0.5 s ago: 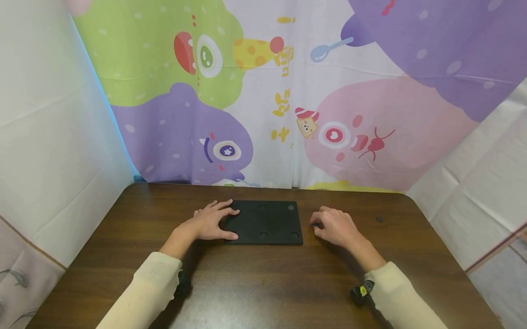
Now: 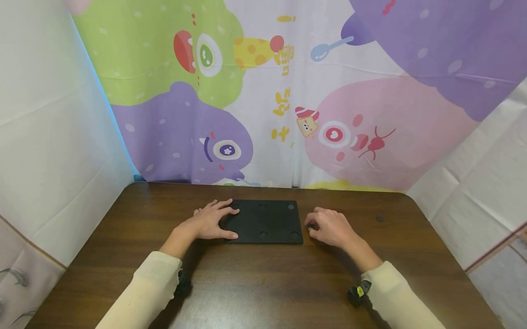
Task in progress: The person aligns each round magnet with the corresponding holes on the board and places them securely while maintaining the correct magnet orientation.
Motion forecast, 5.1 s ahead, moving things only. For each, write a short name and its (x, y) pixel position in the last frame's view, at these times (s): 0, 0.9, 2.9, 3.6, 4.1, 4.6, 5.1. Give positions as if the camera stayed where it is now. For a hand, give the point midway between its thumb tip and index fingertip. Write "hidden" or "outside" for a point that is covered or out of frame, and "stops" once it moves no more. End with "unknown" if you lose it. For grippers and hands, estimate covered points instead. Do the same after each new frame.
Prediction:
small round gray magnet: (309, 226) (299, 228) (295, 234) stops
right hand: (303, 225) (294, 227) (290, 233) (290, 233) (291, 231) (292, 228) (295, 227)

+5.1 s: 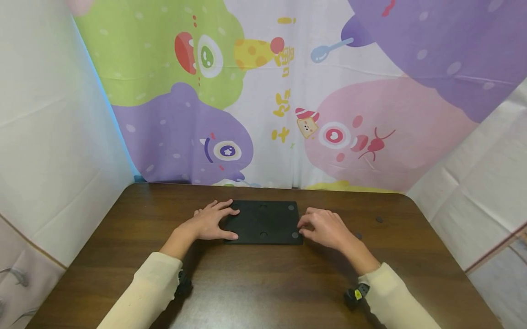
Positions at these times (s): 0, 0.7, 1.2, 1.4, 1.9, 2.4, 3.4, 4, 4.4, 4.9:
right hand: (295, 228) (300, 228) (303, 227) (305, 227) (309, 227) (315, 227) (328, 227) (335, 224) (339, 221) (342, 224)

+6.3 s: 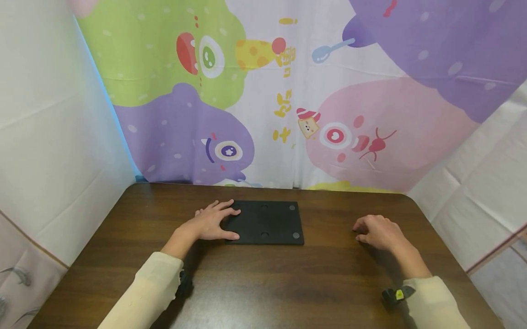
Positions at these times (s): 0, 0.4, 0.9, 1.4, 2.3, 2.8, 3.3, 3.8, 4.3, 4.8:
small round gray magnet: (358, 233) (359, 233) (359, 233) (358, 234) (358, 230) (354, 230) (348, 229) (343, 228) (337, 227) (331, 227)
right hand: (349, 233) (350, 233) (352, 233) (350, 233) (351, 230) (347, 229) (342, 229) (336, 227) (331, 227) (325, 226)

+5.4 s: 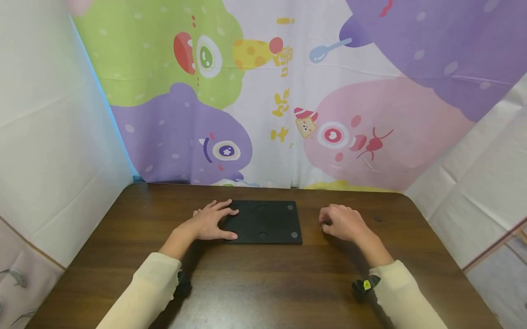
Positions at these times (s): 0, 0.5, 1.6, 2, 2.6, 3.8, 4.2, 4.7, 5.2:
small round gray magnet: (323, 224) (317, 224) (304, 226) (301, 228) (294, 228) (279, 228) (275, 229) (271, 229) (265, 232)
right hand: (317, 223) (311, 223) (300, 224) (296, 226) (290, 227) (276, 227) (272, 227) (268, 227) (263, 230)

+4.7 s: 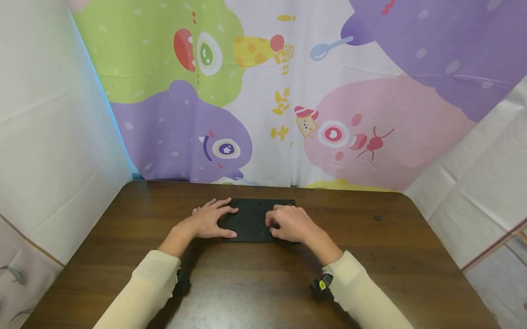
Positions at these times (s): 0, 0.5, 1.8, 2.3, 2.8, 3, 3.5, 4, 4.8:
right hand: (267, 226) (263, 229) (259, 231) (258, 231) (258, 231) (258, 231) (258, 229) (262, 228) (268, 227)

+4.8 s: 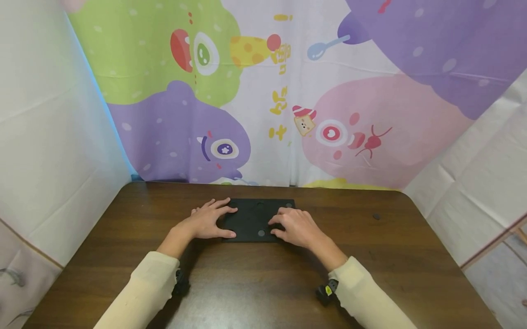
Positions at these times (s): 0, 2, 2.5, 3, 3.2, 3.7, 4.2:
right hand: (267, 226) (291, 222) (296, 221) (300, 216) (301, 214) (308, 206) (315, 203)

